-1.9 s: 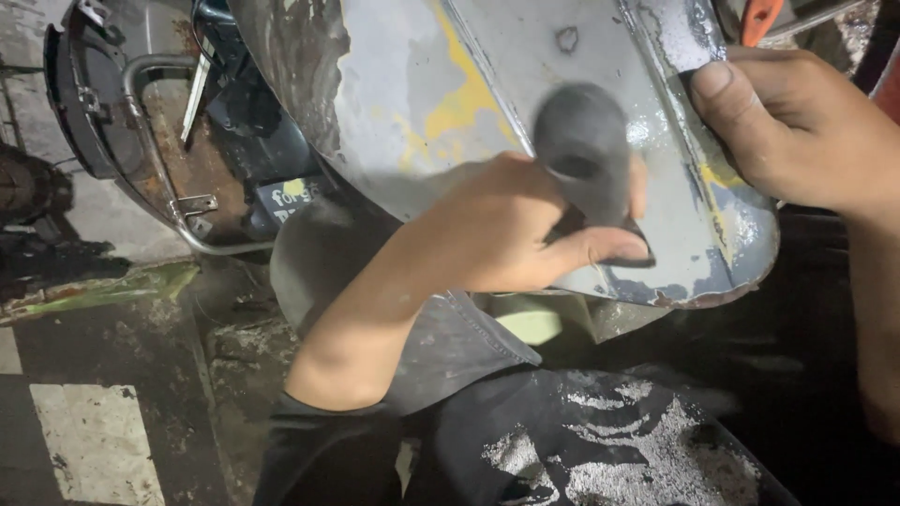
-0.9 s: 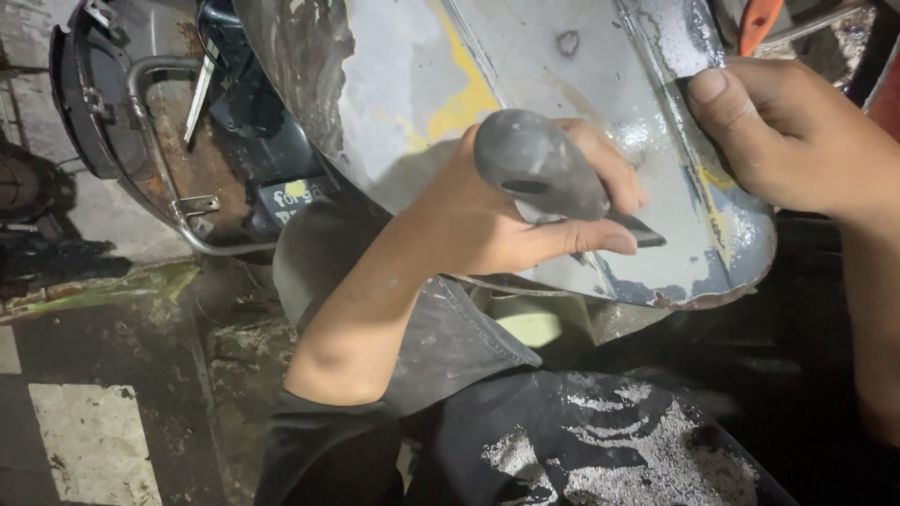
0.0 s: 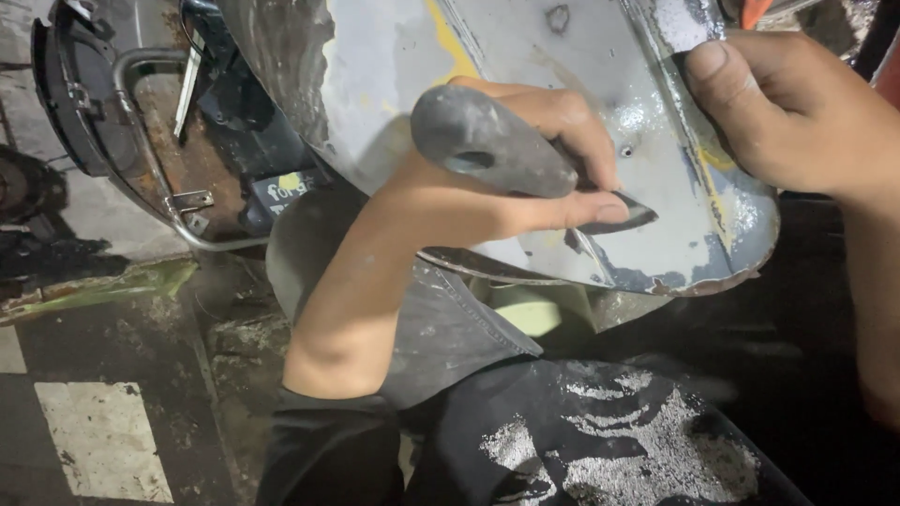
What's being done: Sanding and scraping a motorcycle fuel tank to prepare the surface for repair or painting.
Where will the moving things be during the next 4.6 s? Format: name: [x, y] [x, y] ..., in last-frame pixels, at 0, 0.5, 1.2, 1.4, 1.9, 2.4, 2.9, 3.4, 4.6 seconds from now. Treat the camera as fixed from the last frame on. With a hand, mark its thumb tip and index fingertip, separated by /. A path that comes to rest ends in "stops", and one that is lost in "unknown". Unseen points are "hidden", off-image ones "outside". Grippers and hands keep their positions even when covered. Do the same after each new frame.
grey-handled metal scraper: [527, 159] [493, 143] [427, 55] [424, 61] [457, 67] [459, 69] [458, 62] [457, 62] [489, 84]
grey metal motorcycle tank with yellow patches: [517, 70] [516, 57] [553, 68] [555, 67] [578, 61] [561, 61] [560, 61] [552, 62] [566, 70]
left hand: [629, 214]/[604, 201] [585, 206]/[597, 188] [537, 102]/[479, 62] [531, 120]/[482, 76] [550, 142]/[496, 57] [558, 126]/[518, 75] [555, 126]/[518, 72] [550, 118]/[513, 88] [582, 130]/[561, 112]
right hand: [698, 58]/[734, 118] [692, 59]/[733, 118] [688, 63]/[737, 121] [687, 61]/[736, 122] [684, 70]/[727, 124] [687, 69]/[726, 123] [675, 101]/[682, 116] [666, 170]/[643, 99] [659, 166]/[633, 113]

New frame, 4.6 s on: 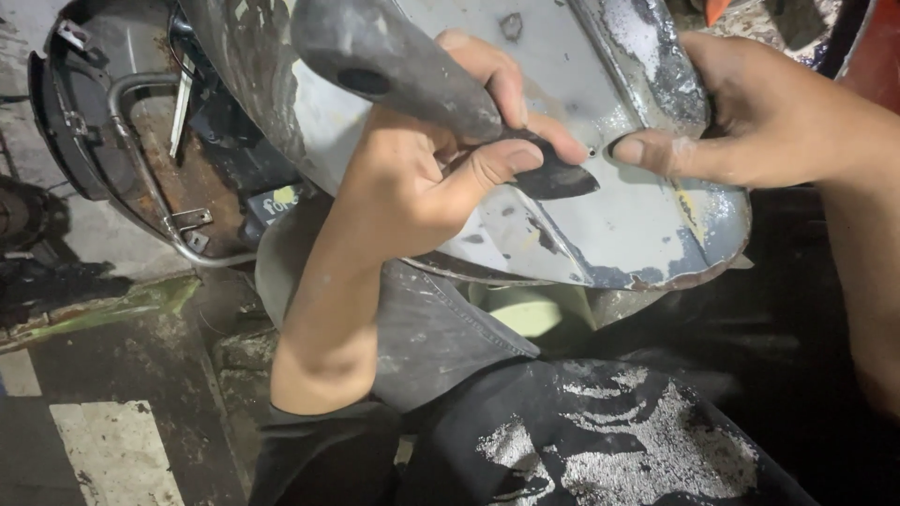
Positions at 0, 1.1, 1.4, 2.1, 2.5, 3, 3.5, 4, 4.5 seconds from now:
grey-handled metal scraper: [443, 96] [509, 176] [546, 188] [452, 200] [492, 229] [488, 238] [520, 250] [359, 149] [418, 83]
grey metal motorcycle tank with yellow patches: [534, 73] [493, 88] [493, 91] [492, 90] [490, 92] [492, 89] [495, 89] [498, 54] [518, 77]
left hand: [537, 135]/[515, 119] [587, 216]/[593, 209] [602, 242]/[600, 209] [543, 216]/[514, 224] [570, 245]/[536, 248] [568, 251]/[541, 264] [581, 267]/[553, 280] [484, 159]/[431, 130] [513, 148]/[471, 92]
right hand: [631, 163]/[604, 111] [633, 153]/[631, 116] [637, 152]/[623, 112] [632, 154]/[624, 122] [634, 155]/[629, 127] [633, 154]/[629, 118] stops

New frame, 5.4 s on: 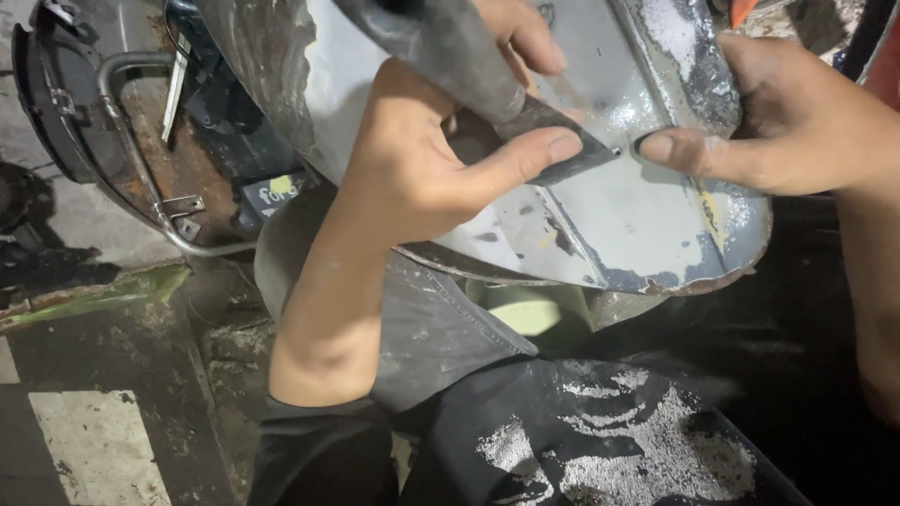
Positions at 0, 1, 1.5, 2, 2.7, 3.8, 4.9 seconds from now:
grey-handled metal scraper: [478, 73] [460, 110] [476, 122] [452, 108] [532, 179] [470, 144] [497, 93]
grey metal motorcycle tank with yellow patches: [577, 73] [547, 85] [553, 82] [546, 81] [516, 87] [519, 74] [586, 87]
left hand: [567, 132]/[543, 81] [578, 165]/[536, 147] [583, 179]/[554, 160] [566, 160]/[529, 142] [613, 223]/[593, 218] [576, 202]/[551, 187] [584, 150]/[564, 137]
right hand: [656, 152]/[644, 112] [656, 152]/[644, 106] [660, 151]/[644, 107] [661, 151]/[637, 102] [662, 146]/[668, 116] [666, 152]/[652, 112] [659, 149]/[642, 98]

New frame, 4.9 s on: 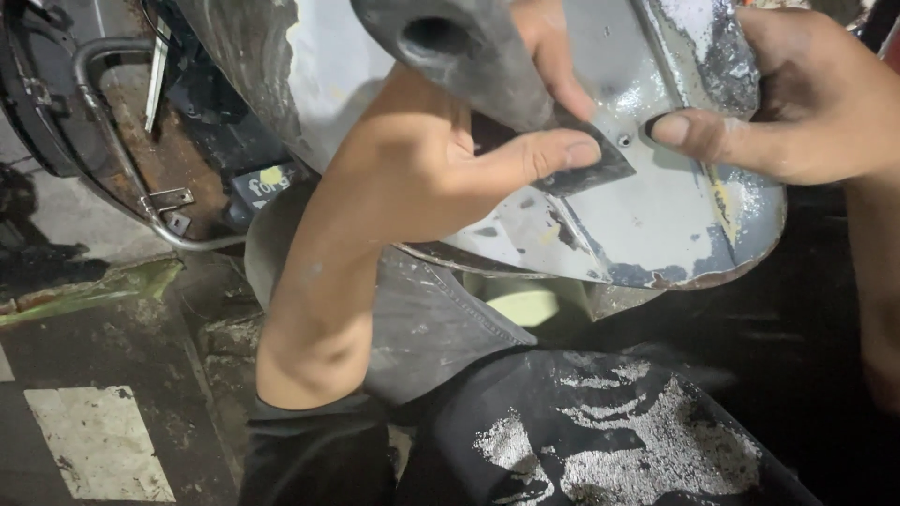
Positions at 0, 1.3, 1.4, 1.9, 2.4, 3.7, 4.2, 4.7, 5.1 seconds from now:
grey-handled metal scraper: [499, 77] [541, 161] [538, 160] [573, 215] [568, 211] [522, 205] [522, 182] [529, 212] [545, 224]
grey metal motorcycle tank with yellow patches: [591, 70] [516, 72] [516, 70] [518, 79] stops
left hand: [595, 140]/[572, 125] [620, 207]/[599, 198] [622, 207]/[600, 201] [637, 240]/[608, 225] [635, 257]/[620, 246] [609, 230]/[587, 214] [617, 230]/[588, 217] [622, 238]/[598, 235] [625, 256]/[614, 241]
right hand: [668, 135]/[650, 81] [664, 125]/[655, 73] [665, 125]/[654, 71] [661, 120]/[654, 53] [671, 127]/[664, 74] [661, 117]/[664, 77] unknown

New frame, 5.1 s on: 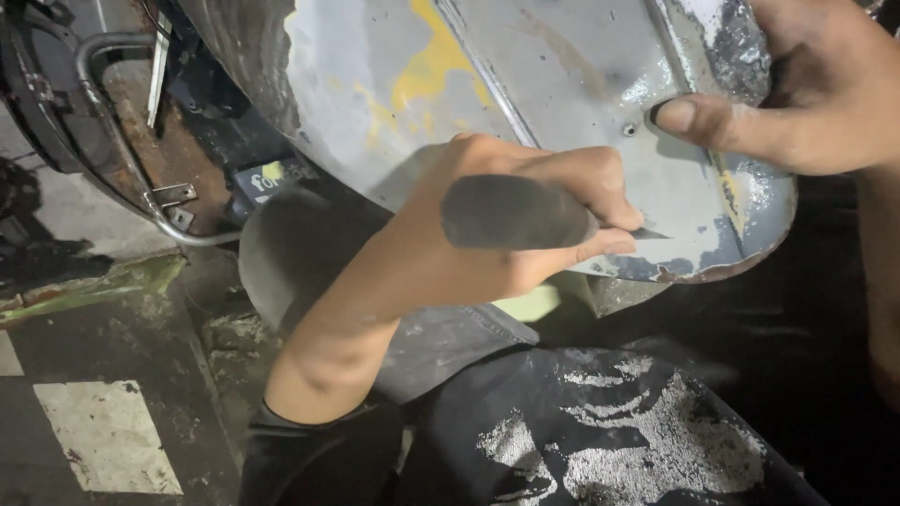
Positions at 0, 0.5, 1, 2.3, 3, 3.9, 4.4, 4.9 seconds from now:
grey-handled metal scraper: [548, 218] [575, 243] [544, 213] [454, 87] [447, 97] [477, 59] [464, 90] [485, 138]
grey metal motorcycle tank with yellow patches: [517, 70] [510, 60] [508, 60] [542, 35] [548, 47] [568, 54] [555, 55] [519, 47]
left hand: [629, 250]/[619, 235] [649, 261]/[619, 253] [628, 226]/[611, 234] [555, 174]/[510, 117] [555, 140]/[517, 105] [581, 106]/[544, 82] [572, 120]/[542, 126] [579, 152]/[569, 164]
right hand: [669, 112]/[665, 52] [668, 112]/[677, 76] [669, 117]/[679, 84] [682, 125]/[666, 82] [675, 125]/[658, 75] [674, 122]/[655, 69] [670, 113]/[659, 59] [670, 112]/[658, 49]

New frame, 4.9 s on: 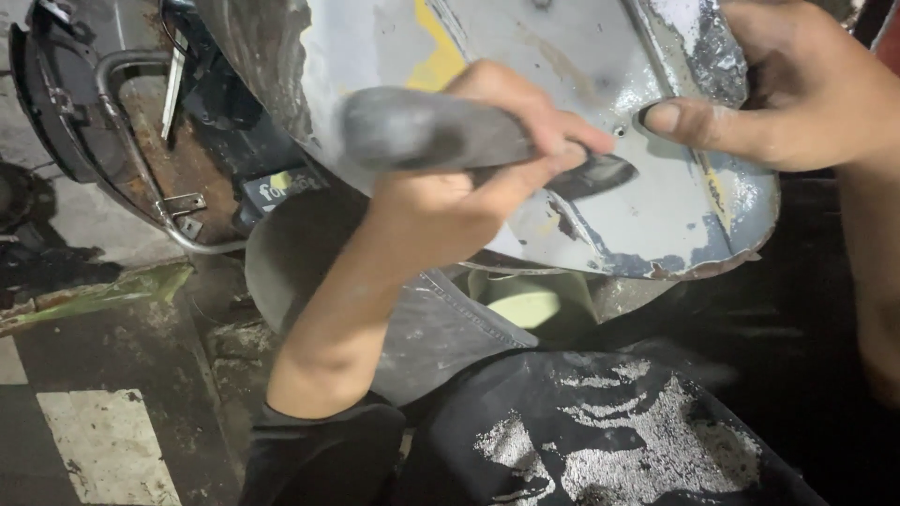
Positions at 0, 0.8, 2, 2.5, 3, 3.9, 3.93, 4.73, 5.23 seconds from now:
grey-handled metal scraper: [485, 138] [547, 235] [569, 234] [630, 282] [578, 239] [639, 285] [632, 282] [650, 263] [642, 233]
grey metal motorcycle tank with yellow patches: [517, 59] [511, 70] [509, 70] [508, 67] [504, 68] [497, 59] [493, 66] [490, 49] [491, 43]
left hand: [571, 150]/[562, 160] [615, 259]/[623, 239] [629, 273]/[639, 246] [636, 278]/[664, 285] [631, 247]/[640, 226] [685, 287]/[700, 245] [681, 279]/[696, 239] [696, 260]/[718, 231] [719, 208]/[692, 169]
right hand: [659, 118]/[647, 61] [658, 119]/[658, 80] [660, 127]/[659, 87] [659, 126]/[655, 88] [658, 131]/[656, 92] [687, 67]/[698, 87] [694, 64]/[707, 92] [748, 35]/[733, 83] [751, 25]/[736, 90]

